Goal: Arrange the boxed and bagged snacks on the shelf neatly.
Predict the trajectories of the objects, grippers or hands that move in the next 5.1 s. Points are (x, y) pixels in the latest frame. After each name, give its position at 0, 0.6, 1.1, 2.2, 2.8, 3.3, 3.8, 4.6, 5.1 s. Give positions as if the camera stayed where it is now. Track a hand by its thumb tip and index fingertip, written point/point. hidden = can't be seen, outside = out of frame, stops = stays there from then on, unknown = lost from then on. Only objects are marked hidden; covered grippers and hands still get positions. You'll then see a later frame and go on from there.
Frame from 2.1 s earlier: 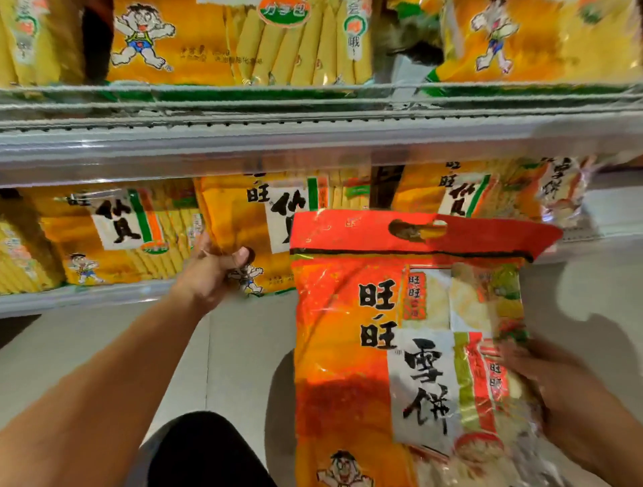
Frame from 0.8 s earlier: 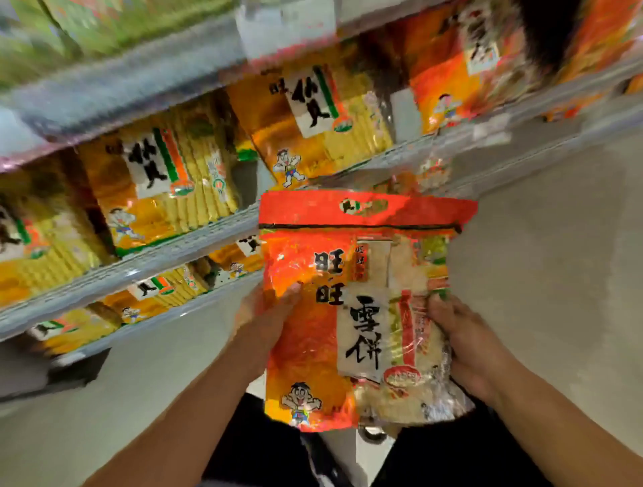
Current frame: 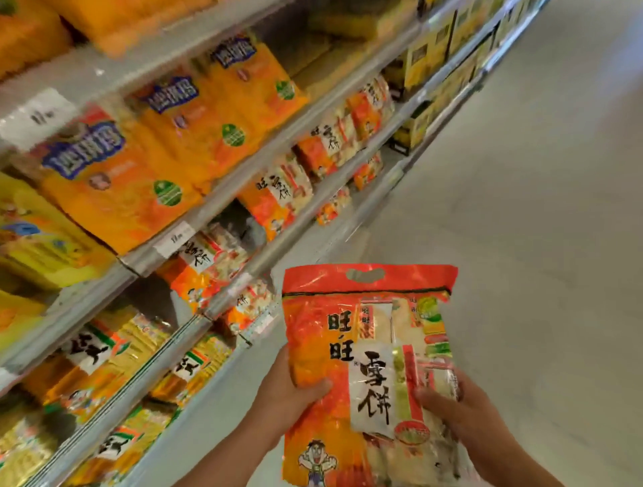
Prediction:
red-orange snow rice cracker bag: (370, 380) (352, 238) (331, 248) (290, 243) (307, 179) hidden hidden hidden hidden
left hand: (334, 383)/(309, 344) (335, 259)/(313, 258) (324, 265)/(310, 265) (281, 256)/(259, 255) (302, 203)/(306, 194) outside outside outside outside
right hand: (413, 399)/(417, 374) (378, 234)/(379, 235) (348, 245)/(345, 242) (301, 240)/(306, 234) (362, 183)/(357, 181) outside outside unknown

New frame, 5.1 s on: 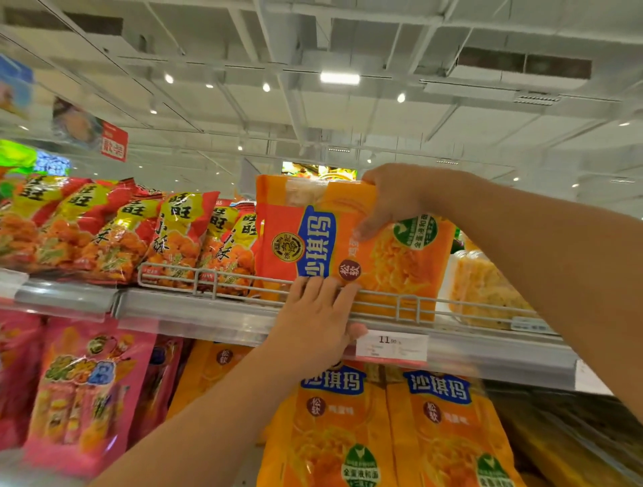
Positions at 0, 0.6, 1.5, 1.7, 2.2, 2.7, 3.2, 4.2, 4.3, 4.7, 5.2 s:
tall orange sachima bag: (354, 246) (383, 138) outside (181, 438) (204, 405) (210, 404) (216, 421) stops
wide orange sachima pack: (391, 257) (391, 257) (391, 257) (391, 257) (391, 257) (391, 257) (391, 257) (361, 266) (363, 267) (369, 270) (350, 268)
left hand: (366, 319)/(349, 286) (375, 215)/(316, 174) outside/(104, 440) (154, 416)/(140, 372) (183, 425)/(173, 365) (181, 442)/(177, 394) (229, 379)/(245, 346) (297, 314)/(286, 281) (297, 315)/(287, 283) (297, 313)/(286, 278) (295, 315)/(287, 276)
right hand: (347, 237)/(355, 200) (421, 144)/(450, 119) (169, 484)/(200, 456) (219, 404)/(246, 398) (245, 366)/(246, 370) (232, 416)/(255, 378) (293, 400)/(294, 354) (331, 270)/(343, 229) (336, 266)/(347, 229) (345, 264)/(347, 230) (326, 266)/(332, 221)

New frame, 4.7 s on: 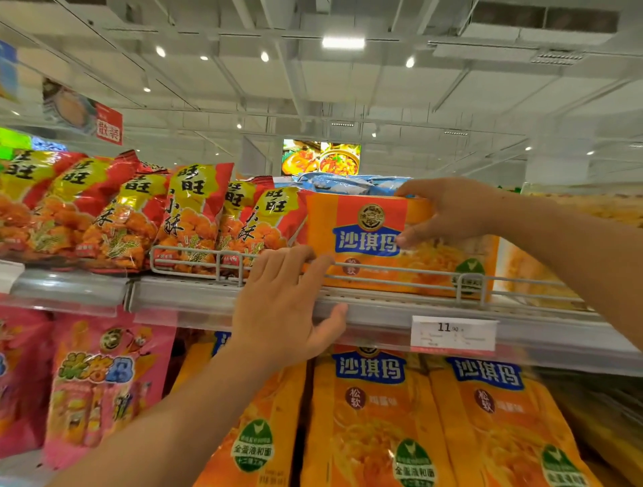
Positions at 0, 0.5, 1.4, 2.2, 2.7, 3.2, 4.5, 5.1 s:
wide orange sachima pack: (400, 246) (380, 245) (408, 246) stops
left hand: (341, 299)/(323, 258) (338, 301)/(323, 256) (615, 368)/(606, 313) outside outside outside outside outside
right hand: (395, 240)/(388, 201) (372, 243)/(372, 190) outside outside outside outside outside outside

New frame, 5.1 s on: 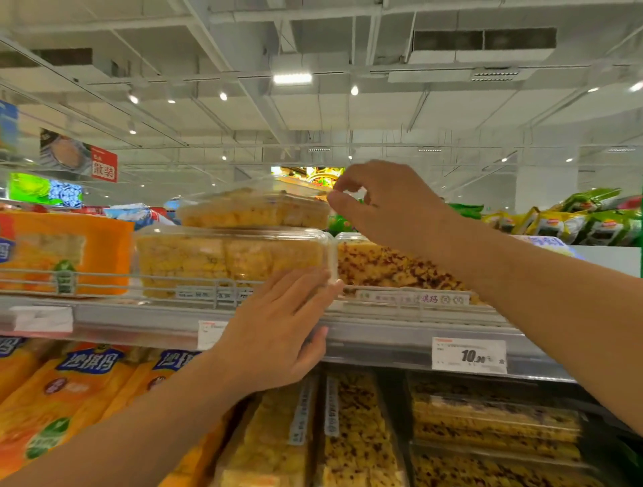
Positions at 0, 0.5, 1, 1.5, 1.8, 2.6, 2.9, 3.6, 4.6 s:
clear box of cranberry sachima: (256, 206) (257, 209) (340, 180) (457, 203) (458, 235) (436, 273) (433, 273) (442, 289) (442, 289)
left hand: (327, 325)/(338, 284) (243, 217)/(212, 174) (366, 205)/(287, 178) (511, 282)/(469, 235) (494, 305)/(480, 295) (415, 271)/(416, 235) (414, 284)/(401, 241) (402, 349)/(401, 306) outside/(374, 483)
right hand: (327, 191)/(332, 192) (304, 189)/(319, 212) (438, 188)/(432, 174) (582, 220)/(566, 178) (575, 240)/(564, 199) (526, 269)/(513, 229) (513, 258)/(506, 231) (492, 362)/(508, 305) (374, 444)/(391, 447)

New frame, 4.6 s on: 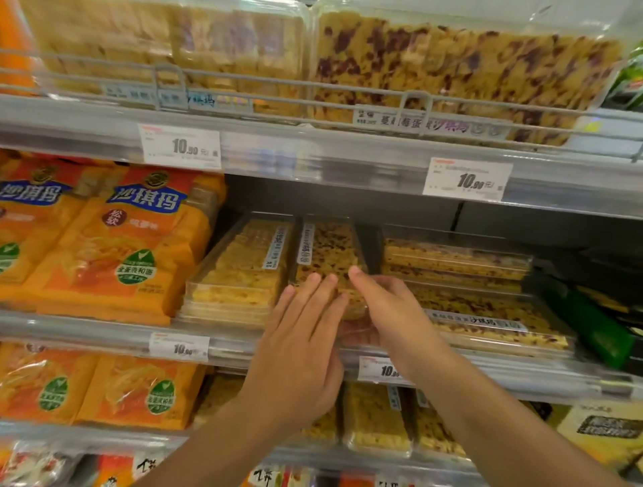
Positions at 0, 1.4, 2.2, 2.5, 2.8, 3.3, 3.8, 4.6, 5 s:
clear box of cranberry sachima: (330, 266) (468, 273) (481, 279) (480, 278) (481, 283) (487, 285) (490, 285) (460, 300) (460, 300)
left hand: (333, 348)/(342, 297) (389, 305)/(366, 240) (405, 316)/(396, 265) (409, 317)/(388, 262) (408, 319)/(396, 276) (409, 317)/(397, 275) (409, 304)/(380, 246) (205, 287)/(228, 314) (193, 271)/(184, 252)
right hand: (346, 266)/(361, 274) (557, 304)/(557, 250) (573, 319)/(563, 255) (575, 319)/(560, 255) (581, 313)/(551, 280) (590, 320)/(554, 274) (579, 300)/(558, 227) (235, 314)/(229, 267) (255, 298)/(243, 236)

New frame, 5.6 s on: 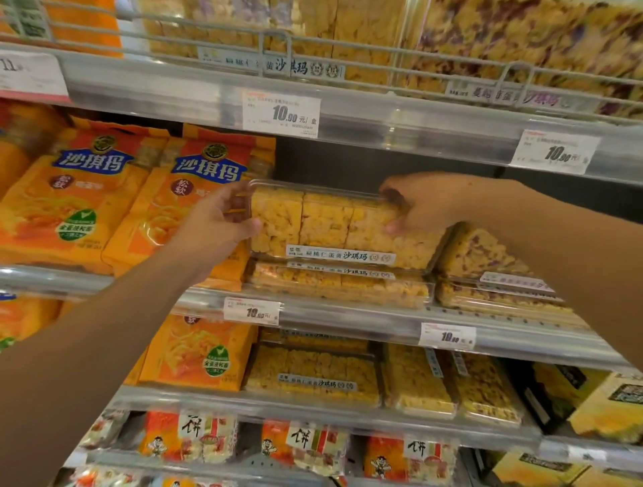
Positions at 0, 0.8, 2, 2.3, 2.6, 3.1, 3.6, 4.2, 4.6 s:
clear box of yellow almond sachima: (344, 227) (340, 231) (344, 247) stops
clear box of yellow almond sachima: (418, 380) (418, 380) (418, 380) (418, 380) (418, 380) (378, 374) (328, 354) (317, 352) (318, 355)
left hand: (259, 224)/(259, 187) (256, 230)/(254, 190) (305, 360)/(328, 315) (336, 401)/(349, 354) (385, 434)/(379, 403) (362, 399)/(351, 398) (267, 358)/(270, 335) (248, 345)/(248, 328) (249, 358)/(246, 339)
right hand: (382, 229)/(376, 194) (396, 247)/(389, 196) (432, 416)/(422, 378) (447, 406)/(437, 434) (431, 394)/(419, 410) (385, 403)/(375, 420) (386, 365)/(400, 350) (375, 368)/(379, 352) (377, 377)/(379, 361)

